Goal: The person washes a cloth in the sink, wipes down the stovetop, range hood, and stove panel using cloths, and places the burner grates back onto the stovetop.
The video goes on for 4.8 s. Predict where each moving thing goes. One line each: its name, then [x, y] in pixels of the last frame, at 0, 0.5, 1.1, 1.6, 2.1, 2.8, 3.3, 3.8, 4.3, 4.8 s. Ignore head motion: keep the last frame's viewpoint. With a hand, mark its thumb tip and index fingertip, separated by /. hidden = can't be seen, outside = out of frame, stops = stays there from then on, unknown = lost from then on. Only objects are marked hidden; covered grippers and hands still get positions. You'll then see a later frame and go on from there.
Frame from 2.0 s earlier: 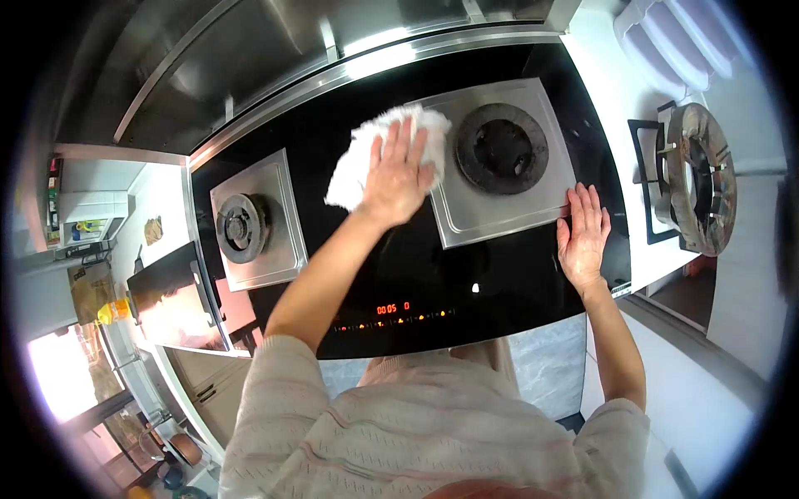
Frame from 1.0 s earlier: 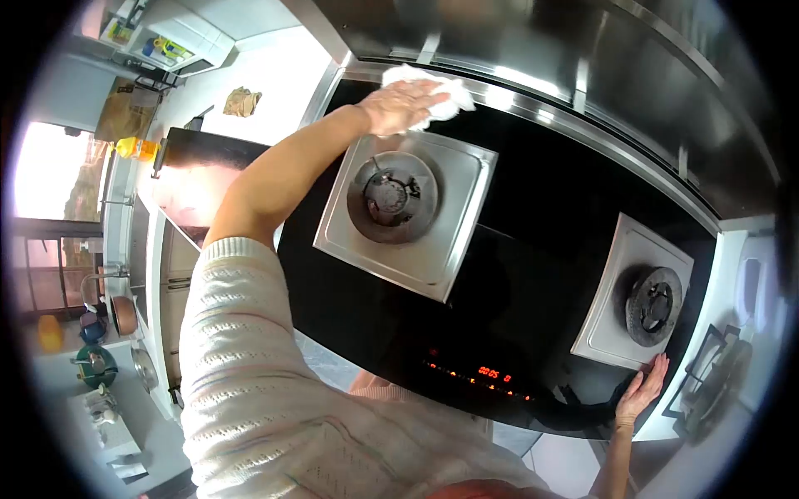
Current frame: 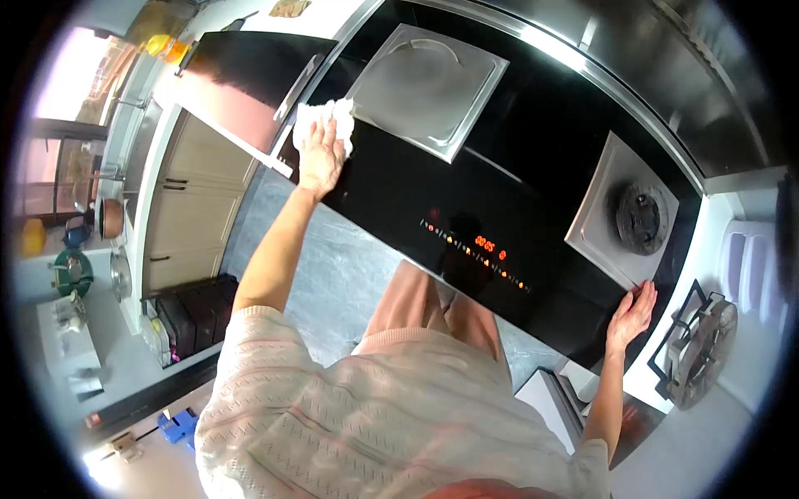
white cloth: [323, 128] [326, 182] [539, 280] [625, 363] [628, 330] [561, 333] [641, 243] [709, 133] [621, 43] [699, 96]
left hand: [338, 143]/[332, 120] [342, 198]/[337, 172] [545, 322]/[561, 285] [601, 391]/[620, 383] [617, 331]/[632, 329] [579, 322]/[588, 318] [426, 174]/[435, 168] [352, 170]/[350, 154] stops
right hand: [631, 294]/[649, 281] [630, 293]/[648, 282] [631, 293]/[648, 284] [637, 394]/[636, 385] [619, 389]/[617, 381] [574, 347]/[588, 312] [678, 254]/[671, 234] [701, 124]/[708, 133] [625, 38]/[621, 48] [719, 96]/[712, 90]

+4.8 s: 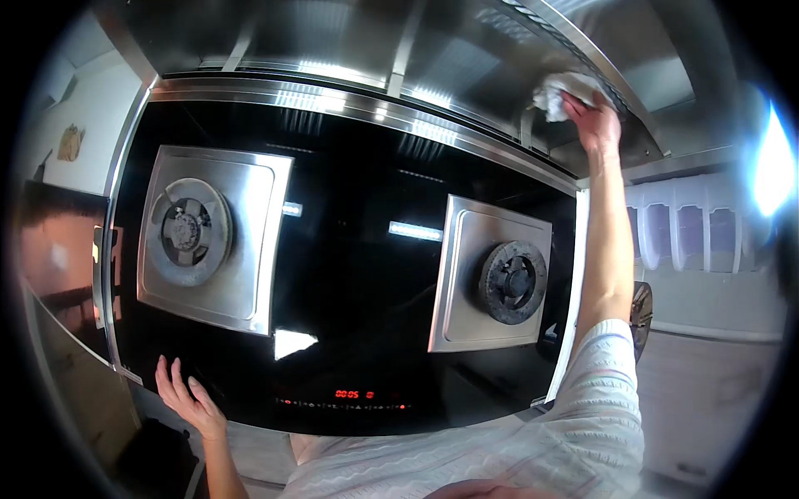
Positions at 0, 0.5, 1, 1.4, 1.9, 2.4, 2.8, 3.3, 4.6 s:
white cloth: [564, 95] [235, 11] [266, 18] [521, 123] [422, 61] [202, 43] [196, 46] [61, 304] [30, 257]
left hand: [188, 379]/[174, 361] [164, 387]/[153, 368] [141, 360]/[132, 342] [142, 358]/[132, 338] [142, 359]/[132, 339] [143, 361]/[136, 346] [142, 368]/[132, 352] [100, 378]/[88, 347] [38, 235]/[31, 227]
right hand: [595, 90]/[582, 82] outside [258, 15]/[275, 19] [507, 123]/[522, 129] [409, 49]/[424, 64] [207, 36]/[214, 39] [189, 48]/[209, 49] [38, 268]/[46, 268] [100, 257]/[107, 238]

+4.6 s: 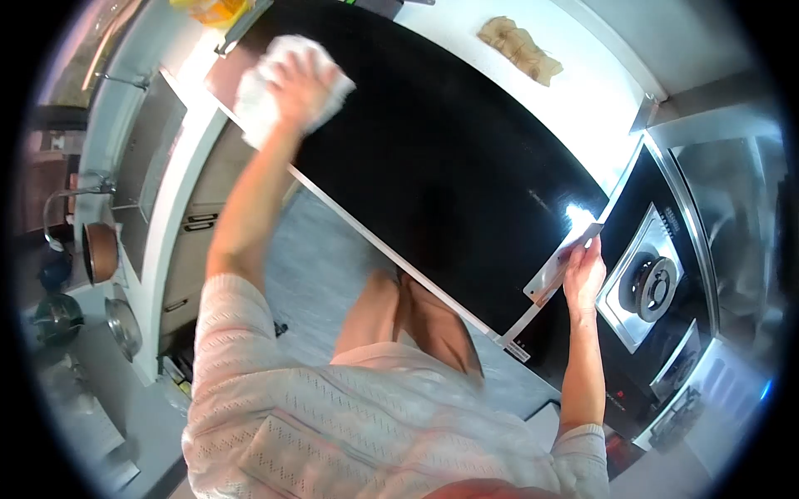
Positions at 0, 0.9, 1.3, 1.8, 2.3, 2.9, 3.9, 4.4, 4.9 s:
white cloth: [291, 90] [280, 33] [268, 20] [432, 192] [258, 89] [249, 88] [232, 98] stops
black glass panel: [424, 175] [424, 175] [424, 175] [424, 175] [424, 175] [424, 175] [424, 175] [339, 114] [343, 120]
left hand: [343, 76]/[320, 53] [309, 27]/[303, 7] [292, 17]/outside [458, 254]/[483, 212] [270, 104]/[278, 70] [276, 91]/[274, 66] [238, 129]/[246, 94] [227, 131]/[242, 95] [226, 128]/[243, 93]
right hand: [581, 244]/[590, 230] [580, 247]/[590, 230] [589, 251]/[595, 239] [578, 246]/[589, 238] [579, 243]/[587, 239] [579, 248]/[591, 237] [582, 244]/[587, 233] [560, 286]/[551, 291] [561, 296]/[549, 306]

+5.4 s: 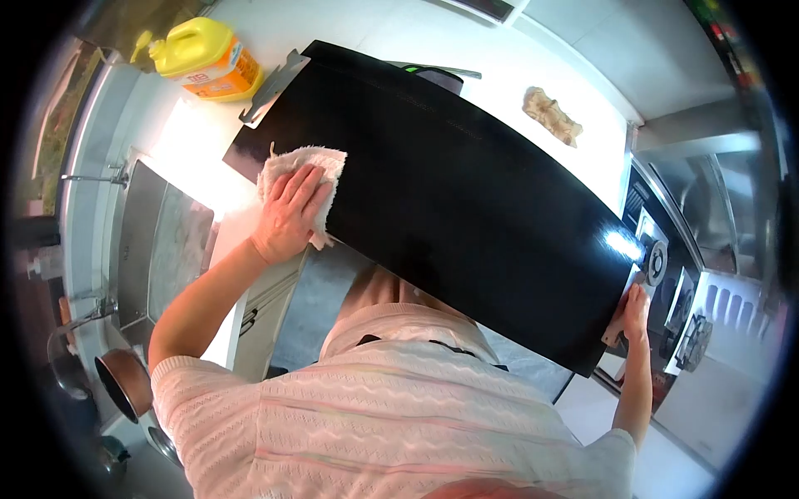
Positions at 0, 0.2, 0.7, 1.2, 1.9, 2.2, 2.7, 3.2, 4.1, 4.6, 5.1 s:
white cloth: [303, 190] [298, 183] [311, 189] [333, 173] [389, 98] [379, 100] [406, 74] [397, 79] [396, 65] [399, 74] [397, 85]
black glass panel: [443, 200] [445, 201] [461, 225] [466, 236] [475, 218] [482, 217] [522, 182] [520, 161] [513, 148] [512, 154] [500, 141]
crumpled brown cloth: [552, 116] [552, 116] [552, 116] [552, 116] [552, 116] [566, 115] [702, 165] [691, 253] [682, 251] [662, 229] [669, 229]
left hand: [310, 226]/[326, 184] [309, 211]/[327, 176] [318, 219]/[351, 186] [324, 210]/[377, 168] [377, 101]/[401, 71] [365, 98]/[393, 72] [404, 66]/[418, 44] [396, 68]/[409, 50] [402, 58]/[420, 45] [399, 66]/[408, 47] [409, 65]/[423, 54]
right hand: [636, 283]/[627, 294] [631, 284]/[622, 296] [642, 285]/[635, 300] [643, 283]/[639, 285] [592, 137]/[573, 130] [582, 112]/[584, 113] [714, 141]/[704, 128] [703, 262]/[707, 245] [703, 243]/[703, 229] [668, 246]/[675, 229] [678, 241]/[683, 228]

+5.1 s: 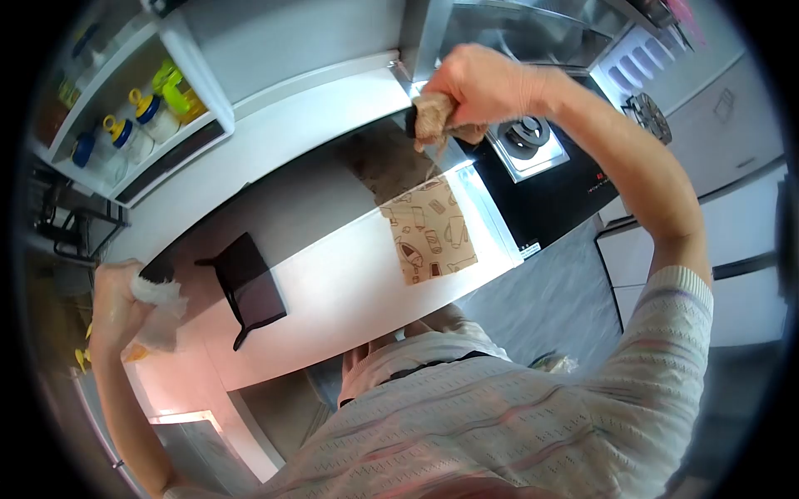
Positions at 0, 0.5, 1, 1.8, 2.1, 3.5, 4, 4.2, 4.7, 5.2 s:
white cloth: [157, 312] [339, 176] [513, 63] [563, 42] [554, 39] hidden hidden hidden [493, 0] [561, 75]
black glass panel: [306, 206] [408, 114] [475, 74] [518, 56] [512, 52] hidden hidden hidden [489, 38] [487, 28]
crumpled brown cloth: [439, 121] [580, 56] [611, 54] [621, 47] [614, 43] hidden hidden hidden [605, 85] [607, 93]
left hand: [152, 297]/[150, 285] [328, 140]/[333, 119] [506, 43]/[511, 43] [560, 32]/[560, 27] [552, 27]/[550, 20] unknown
right hand: [445, 123]/[436, 109] [602, 60]/[594, 60] [620, 58]/[614, 57] [626, 46]/[627, 50] [621, 43]/[621, 45] unknown

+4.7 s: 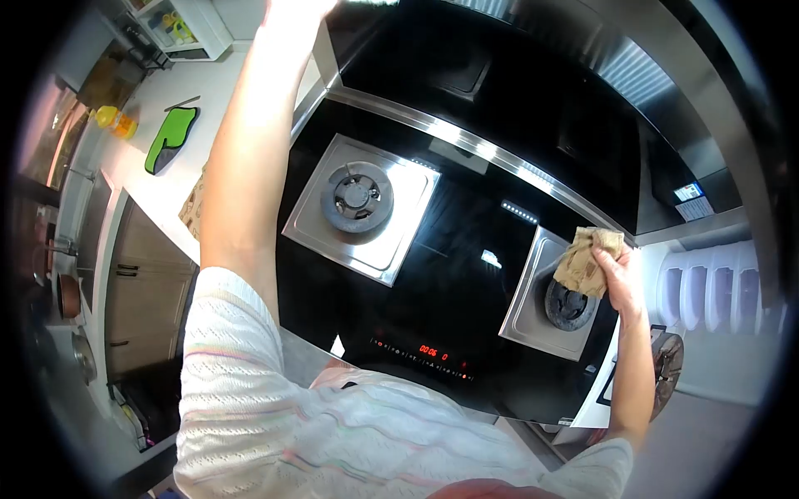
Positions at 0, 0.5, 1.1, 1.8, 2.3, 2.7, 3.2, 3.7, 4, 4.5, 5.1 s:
white cloth: [372, 2] [434, 157] [490, 228] [430, 105] [344, 33] [514, 59] [329, 43] [333, 23] [369, 8] [369, 18] [602, 99]
black glass panel: [518, 100] [511, 83] stops
crumpled brown cloth: [587, 259] [565, 271] [452, 262] [187, 196] [179, 175] stops
left hand: outside [452, 117]/[451, 110] [447, 269]/[483, 210] [181, 179]/[180, 163] [207, 164]/[198, 141] [248, 171]/[245, 156] stops
right hand: [595, 249]/[591, 238] [570, 266]/[566, 250] [472, 269]/[477, 252] [417, 96]/[423, 111] [340, 14]/[350, 27] [512, 35]/[510, 44] [319, 45]/[329, 50] [338, 15]/[354, 19] outside outside [620, 103]/[626, 100]

